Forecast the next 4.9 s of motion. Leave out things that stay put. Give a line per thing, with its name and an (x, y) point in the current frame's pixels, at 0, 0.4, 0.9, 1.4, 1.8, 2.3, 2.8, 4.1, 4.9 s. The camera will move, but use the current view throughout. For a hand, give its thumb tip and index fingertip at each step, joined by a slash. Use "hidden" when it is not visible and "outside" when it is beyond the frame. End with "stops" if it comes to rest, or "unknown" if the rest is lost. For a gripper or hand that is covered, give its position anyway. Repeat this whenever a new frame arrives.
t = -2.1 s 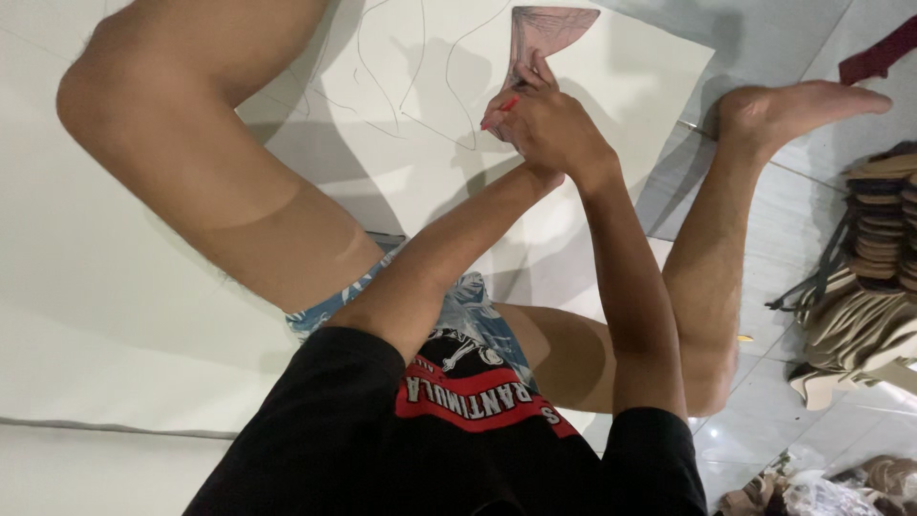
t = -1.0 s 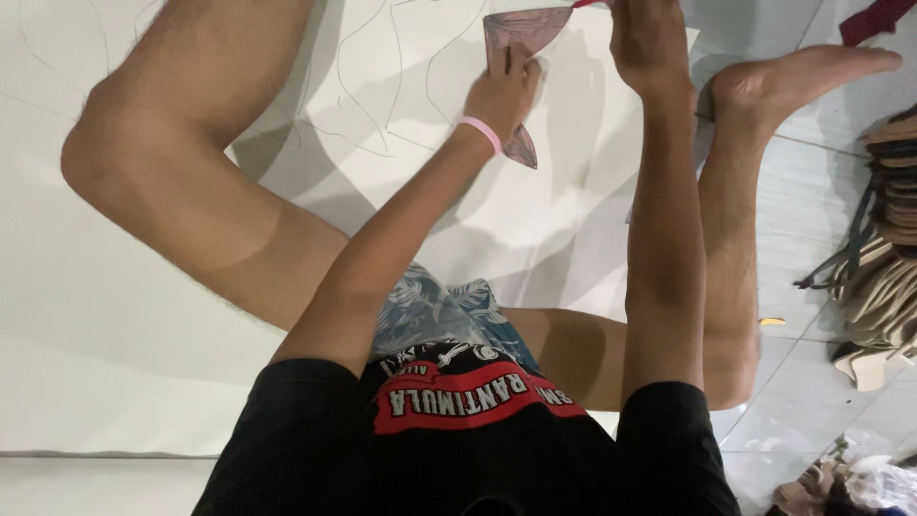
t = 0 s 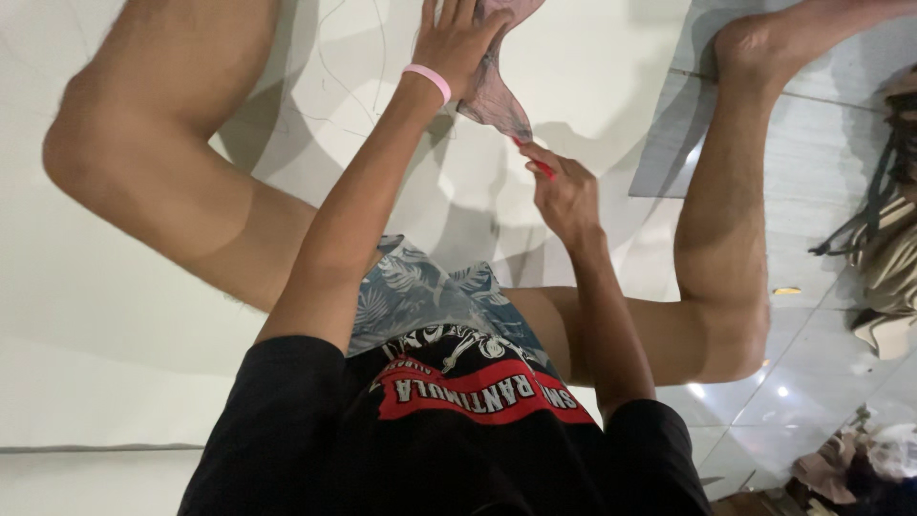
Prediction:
pink shoe pattern template: (490, 60) (490, 56) (586, 121) (614, 182) (600, 92) (584, 87) (573, 70) (576, 68) (567, 68)
red pen: (537, 161) (524, 143) (680, 159) (665, 148) (676, 141) (615, 149) (616, 136) (614, 140) (741, 103)
left hand: (467, 94)/(504, 16) (467, 81)/(503, 19) (581, 70)/(585, 52) (581, 170)/(611, 163) (544, 79)/(555, 39) (535, 113)/(540, 82) (540, 112)/(552, 52) (544, 109)/(559, 43) (553, 99)/(584, 54)
right hand: (531, 163)/(524, 152) (522, 144)/(513, 136) (694, 154)/(669, 148) (649, 148)/(644, 141) (643, 145)/(674, 127) (572, 163)/(599, 123) (572, 147)/(604, 107) (580, 142)/(602, 115) (709, 85)/(710, 71)

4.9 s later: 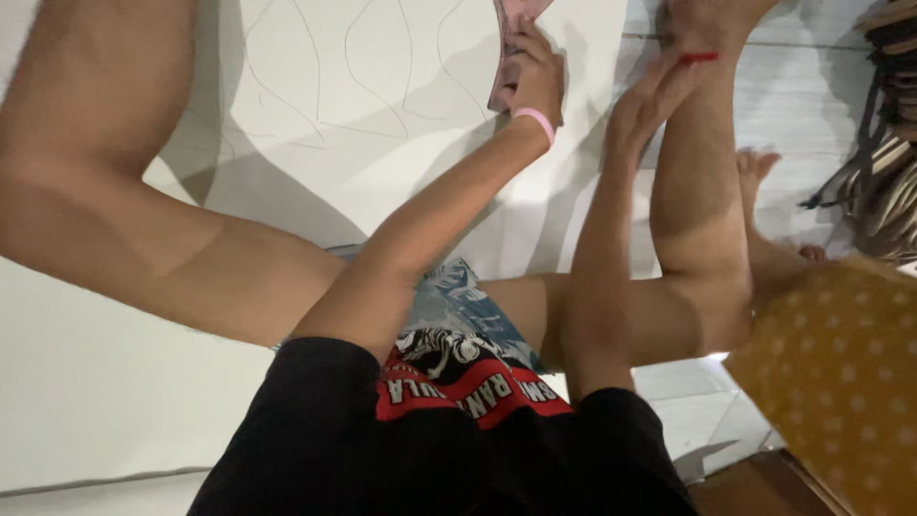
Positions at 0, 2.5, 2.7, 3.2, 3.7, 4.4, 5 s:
pink shoe pattern template: (510, 46) hidden hidden hidden hidden (572, 67) (574, 67)
red pen: (691, 59) (593, 145) (550, 133) (609, 129) (687, 158) (618, 116) (622, 117)
right hand: (655, 44)/(655, 29) (582, 142)/(582, 141) (547, 135)/(540, 128) (602, 128)/(594, 134) (692, 149)/(683, 140) (585, 123)/(617, 102) (581, 128)/(625, 99)

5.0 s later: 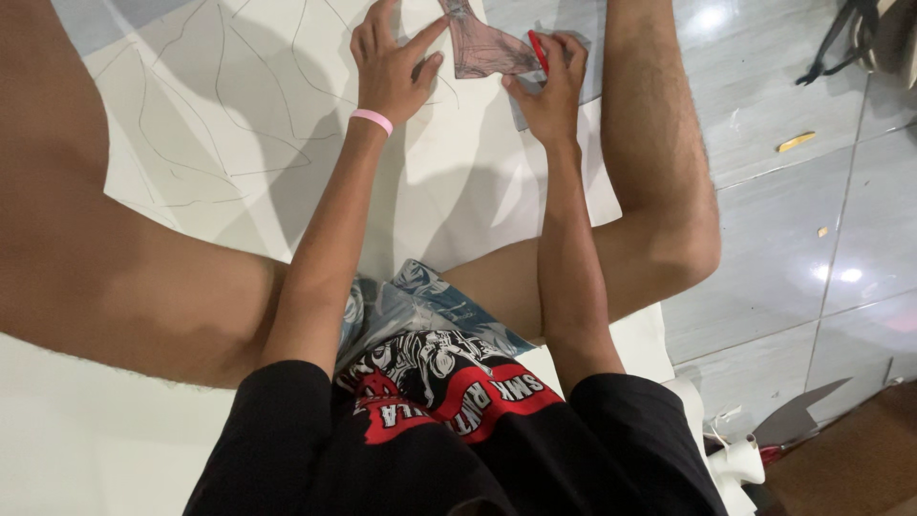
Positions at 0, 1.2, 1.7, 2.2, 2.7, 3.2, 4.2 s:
pink shoe pattern template: (466, 23) (470, 26) (475, 8) outside (376, 83) (394, 73) (314, 216)
red pen: (540, 53) (396, 96) (509, 17) (502, 3) (416, 80) (424, 74) (355, 222)
left hand: (439, 57)/(446, 23) (441, 62)/(443, 19) (397, 76)/(398, 57) (385, 105)/(385, 87) outside (43, 281)/outside (214, 263)/(215, 270)
right hand: (503, 81)/(535, 33) (407, 132)/(407, 77) (467, 50)/outside (471, 28)/(498, 12) (398, 101)/(411, 79) (414, 98)/(427, 80) (346, 239)/(337, 221)

